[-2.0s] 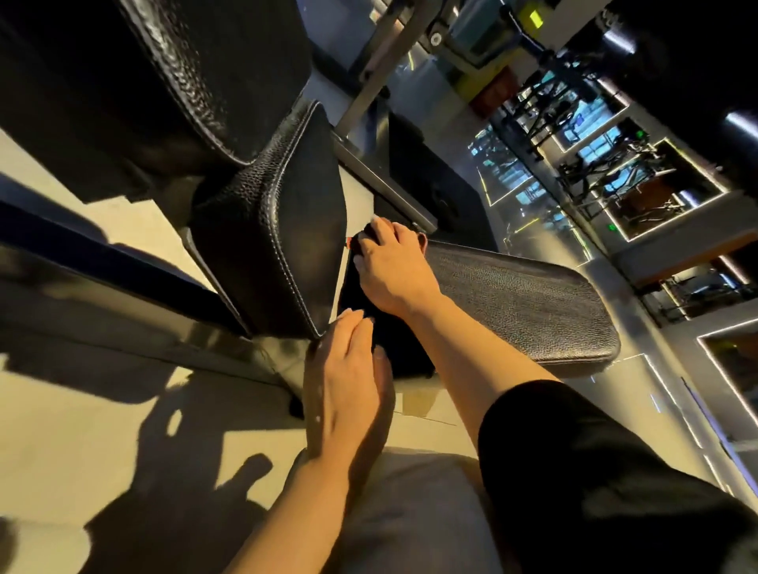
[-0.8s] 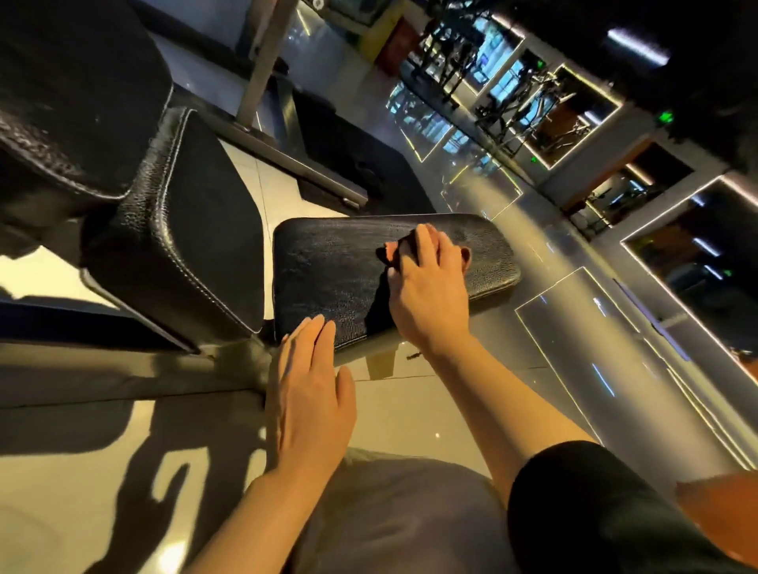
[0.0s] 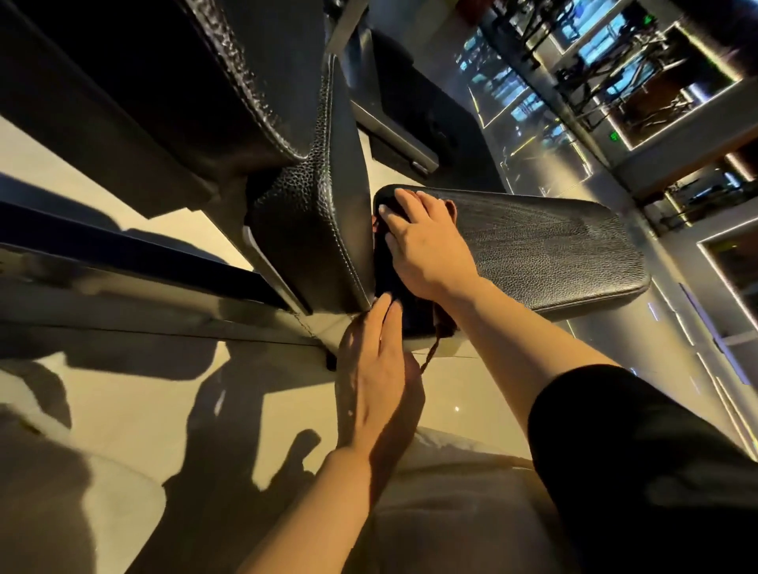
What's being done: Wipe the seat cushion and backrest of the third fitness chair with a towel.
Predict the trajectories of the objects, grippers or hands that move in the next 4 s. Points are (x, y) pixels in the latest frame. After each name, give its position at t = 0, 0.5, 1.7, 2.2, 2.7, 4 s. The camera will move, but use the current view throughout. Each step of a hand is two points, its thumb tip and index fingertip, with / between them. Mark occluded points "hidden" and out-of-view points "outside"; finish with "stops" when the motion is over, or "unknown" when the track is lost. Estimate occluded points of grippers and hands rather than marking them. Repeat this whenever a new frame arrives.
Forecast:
reddish-brown towel: (415, 222) (415, 247) (475, 305) (492, 250) (680, 248) (555, 219)
left hand: (398, 356)/(394, 305) (378, 344)/(365, 295) (428, 312)/(482, 234) (488, 264)/(525, 206) (578, 254)/(603, 222) (512, 260)/(520, 216)
right hand: (388, 232)/(383, 206) (385, 261)/(372, 231) (488, 343)/(502, 252) (517, 243)/(515, 226) (693, 258)/(723, 257) (547, 242)/(545, 223)

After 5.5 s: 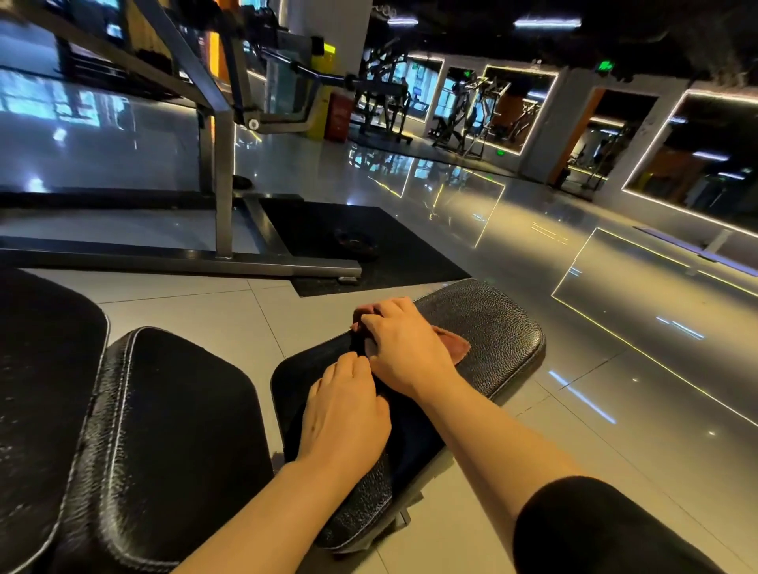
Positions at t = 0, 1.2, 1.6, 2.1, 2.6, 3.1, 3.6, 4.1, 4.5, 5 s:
reddish-brown towel: (409, 334) (351, 374) (377, 348) (318, 402) (416, 352) (333, 397) (467, 300) (406, 366) (329, 468) (315, 476)
left hand: (377, 386)/(370, 361) (340, 464)/(305, 416) (350, 467)/(309, 425) (352, 507)/(340, 468) (369, 522)/(339, 476) (364, 522)/(340, 480) (421, 503)/(405, 447) (377, 543)/(351, 478) outside outside/(281, 549)
right hand: (363, 339)/(364, 320) (320, 397)/(309, 361) (336, 360)/(340, 334) (270, 435)/(271, 423) (383, 365)/(389, 352) (314, 415)/(307, 390) (463, 314)/(461, 295) (387, 398)/(390, 381) (281, 525)/(279, 491) (307, 545)/(296, 480)

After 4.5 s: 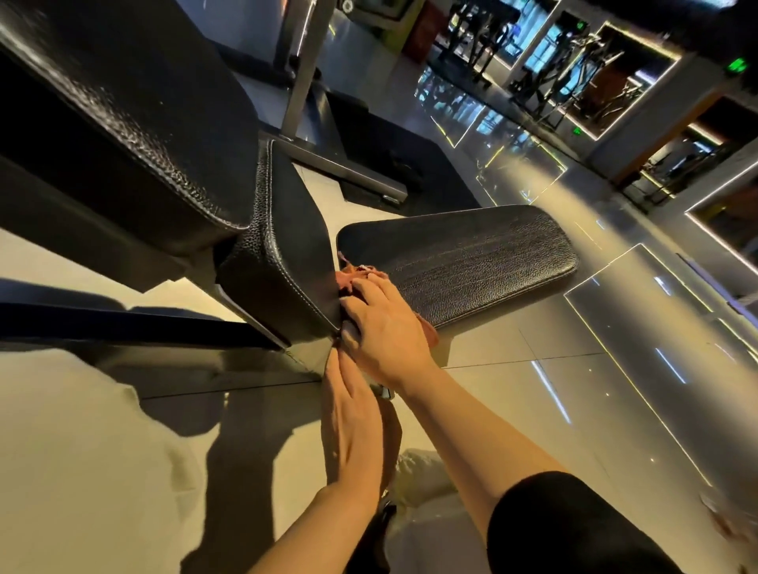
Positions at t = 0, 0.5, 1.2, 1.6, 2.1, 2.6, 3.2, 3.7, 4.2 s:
reddish-brown towel: (379, 298) (370, 297) (398, 298) (464, 279) (561, 246) (479, 257) (390, 267) (408, 249) (461, 187)
left hand: (362, 413)/(342, 371) (366, 390)/(337, 331) (394, 372)/(381, 314) (440, 359)/(437, 306) (466, 349)/(468, 300) (429, 338)/(422, 294) (397, 339)/(385, 311) (396, 330)/(381, 293) (402, 308)/(389, 269)
right hand: (337, 321)/(337, 303) (354, 337)/(353, 298) (423, 352)/(394, 308) (476, 348)/(456, 290) (557, 258)/(563, 225) (461, 286)/(482, 247) (383, 287)/(377, 267) (393, 275)/(394, 251) (446, 229)/(455, 198)

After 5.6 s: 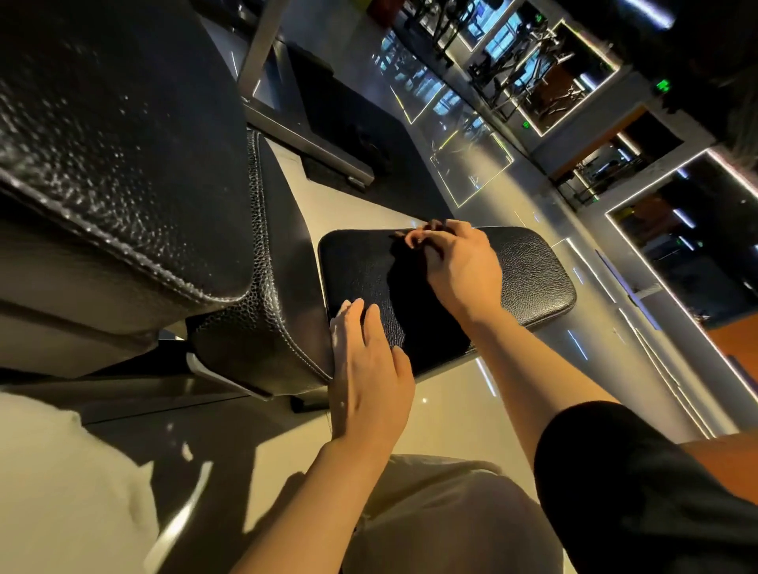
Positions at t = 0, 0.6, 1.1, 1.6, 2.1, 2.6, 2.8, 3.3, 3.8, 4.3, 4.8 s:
reddish-brown towel: (431, 240) (477, 240) (485, 242) (471, 266) (392, 329) (360, 319) (365, 359) (383, 407) (398, 390) outside outside
left hand: (388, 339)/(371, 298) (441, 349)/(443, 310) (420, 357)/(413, 310) (426, 392)/(421, 347) (395, 439)/(366, 374) (364, 447)/(341, 399) (362, 457)/(323, 385) (356, 460)/(357, 383) (348, 453)/(368, 393) outside/(642, 514) outside
right hand: (429, 245)/(420, 234) (472, 248)/(469, 235) (468, 253)/(471, 233) (469, 287)/(458, 262) (373, 362)/(374, 323) (341, 338)/(335, 311) (347, 390)/(342, 354) (382, 431)/(387, 400) (373, 410)/(389, 394) outside/(635, 553) unknown

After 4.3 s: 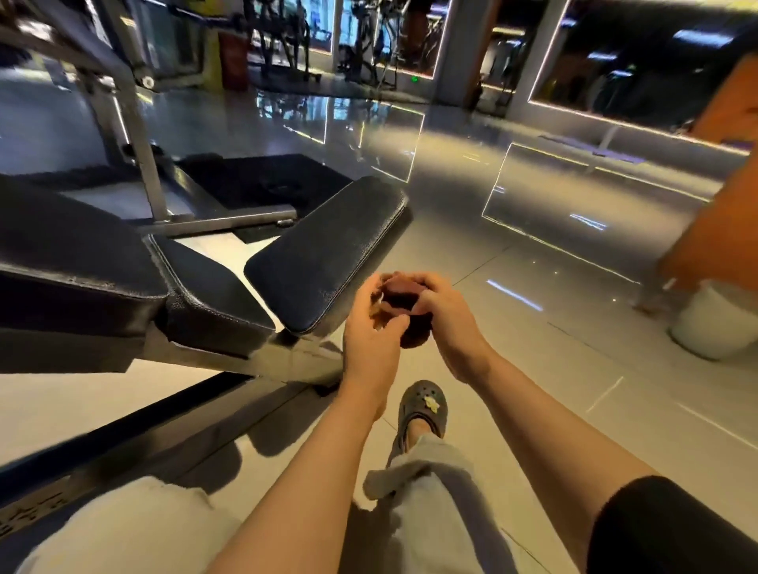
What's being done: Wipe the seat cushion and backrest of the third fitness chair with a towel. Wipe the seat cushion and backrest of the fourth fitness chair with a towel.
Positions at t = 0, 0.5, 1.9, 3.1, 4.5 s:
reddish-brown towel: (405, 308) (586, 345) hidden hidden hidden
left hand: (402, 318)/(395, 272) (565, 339)/(560, 317) unknown
right hand: (410, 309)/(387, 287) (601, 339)/(612, 331) unknown

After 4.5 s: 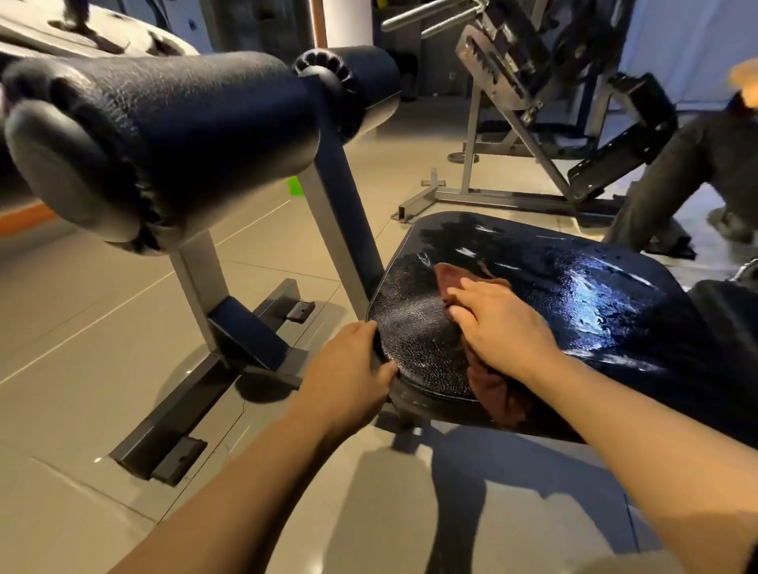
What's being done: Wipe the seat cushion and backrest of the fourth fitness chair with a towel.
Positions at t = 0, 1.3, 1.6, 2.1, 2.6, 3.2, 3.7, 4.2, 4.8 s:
reddish-brown towel: (480, 335) (495, 340) (409, 345) (437, 364) (459, 367) (432, 359) (415, 345) (434, 323) (448, 303)
left hand: (401, 352)/(390, 313) (399, 358)/(382, 327) (403, 370)/(387, 333) (407, 386)/(385, 335) (409, 390)/(389, 338) (411, 389)/(392, 339) (412, 388)/(395, 342) (425, 383)/(405, 326) (433, 332)/(428, 293)
right hand: (448, 303)/(445, 287) (466, 320)/(454, 299) (386, 357)/(363, 326) (410, 355)/(389, 334) (435, 358)/(415, 339) (431, 372)/(394, 328) (400, 342)/(381, 308) (395, 347)/(383, 311) (422, 315)/(409, 280)

